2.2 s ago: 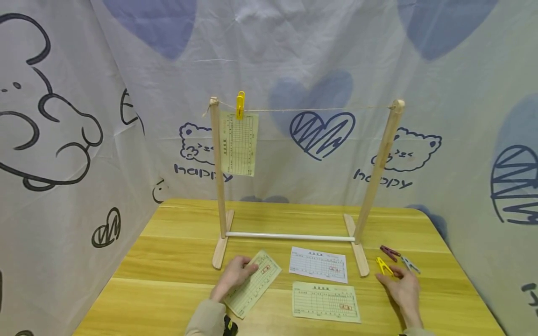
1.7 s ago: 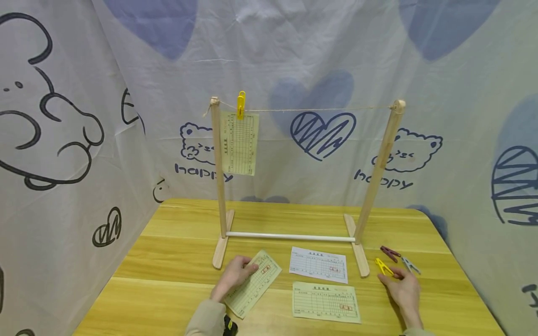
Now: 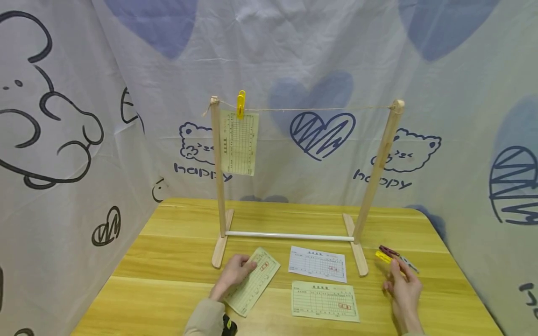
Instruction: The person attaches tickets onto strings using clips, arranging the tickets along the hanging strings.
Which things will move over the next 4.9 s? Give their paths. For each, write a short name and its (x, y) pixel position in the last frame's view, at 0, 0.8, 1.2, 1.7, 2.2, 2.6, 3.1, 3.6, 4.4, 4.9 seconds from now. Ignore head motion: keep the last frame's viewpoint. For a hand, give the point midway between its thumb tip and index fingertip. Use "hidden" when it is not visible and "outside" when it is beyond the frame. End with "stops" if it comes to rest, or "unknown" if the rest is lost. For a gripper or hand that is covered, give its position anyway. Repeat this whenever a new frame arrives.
pale green ticket: (252, 282) (253, 272) (254, 263) (256, 256) (263, 251) (267, 247) (268, 242) (271, 236) (272, 228) (274, 218)
yellow clip: (384, 258) (380, 255) (377, 250) (372, 245) (366, 238) (356, 231) (349, 221) (343, 211) (336, 195) (329, 178)
left hand: (257, 259) (254, 251) (252, 242) (251, 235) (257, 231) (259, 229) (259, 226) (259, 220) (259, 212) (260, 204)
right hand: (384, 251) (383, 245) (378, 242) (374, 238) (368, 232) (359, 225) (352, 216) (345, 206) (337, 192) (330, 175)

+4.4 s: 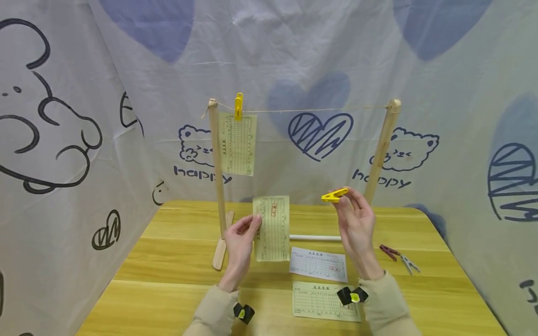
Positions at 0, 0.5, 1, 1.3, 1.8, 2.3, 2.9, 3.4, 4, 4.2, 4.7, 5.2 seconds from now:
pale green ticket: (272, 229) (274, 219) (275, 210) (276, 204) (276, 195) (277, 186) (278, 176) (277, 168) (279, 160) (279, 159) stops
yellow clip: (335, 195) (328, 178) (322, 164) (319, 157) (313, 146) (308, 134) (303, 123) (297, 116) (293, 107) (291, 105) (287, 103) (284, 102)
left hand: (258, 213) (259, 205) (260, 196) (261, 189) (261, 183) (261, 174) (261, 164) (260, 157) (261, 149) (261, 147) (261, 145) (261, 143)
right hand: (336, 192) (329, 175) (322, 162) (319, 154) (312, 144) (306, 133) (301, 122) (295, 115) (289, 105) (288, 103) (283, 99) (280, 95)

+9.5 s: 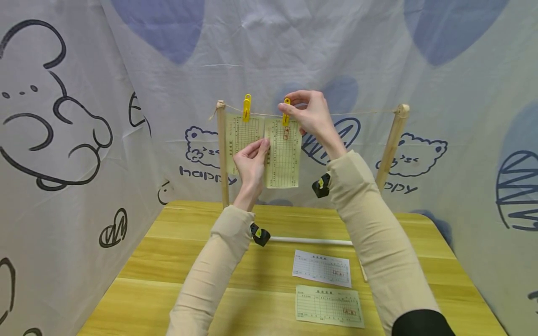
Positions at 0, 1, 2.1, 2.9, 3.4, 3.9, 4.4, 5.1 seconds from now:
white ticket: (322, 269) (322, 269) (322, 269) (322, 269) (322, 269) (322, 269) (321, 264) (306, 261)
left hand: (266, 140) (266, 140) (262, 163) (280, 208) (299, 238) (313, 248) (313, 253) (298, 255)
right hand: (280, 105) (279, 106) (302, 123) (341, 201) (372, 239) (379, 251) (376, 253) (375, 256)

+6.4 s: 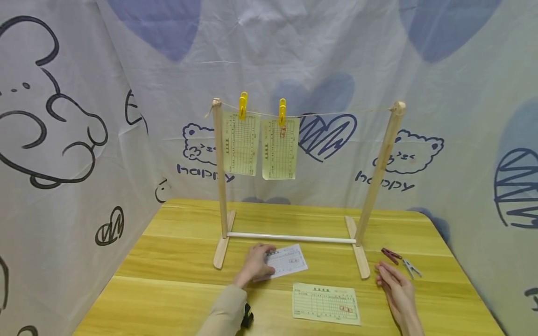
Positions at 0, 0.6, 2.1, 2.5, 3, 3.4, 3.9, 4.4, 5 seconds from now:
white ticket: (278, 262) (272, 266) (265, 268) (263, 269) (258, 275) stops
left hand: (273, 256) (274, 251) (272, 257) (268, 256) (262, 261) stops
right hand: (371, 257) (371, 257) (370, 257) (370, 257) (370, 258) (373, 257) (392, 259) (386, 256) (375, 256)

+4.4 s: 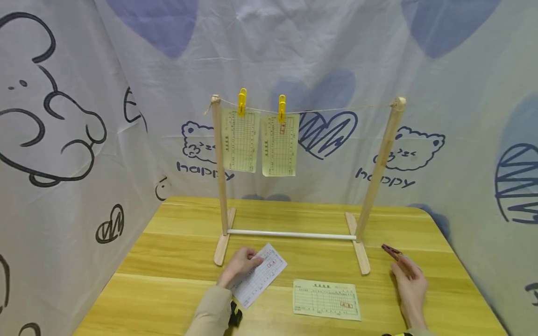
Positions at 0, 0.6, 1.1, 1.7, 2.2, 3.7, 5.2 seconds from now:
dark red clip: (391, 251) (390, 251) (387, 252) (388, 252) (379, 258) (379, 259) (385, 254)
right hand: (387, 253) (376, 253) (380, 251) (380, 250) (376, 255) (373, 256) (378, 250)

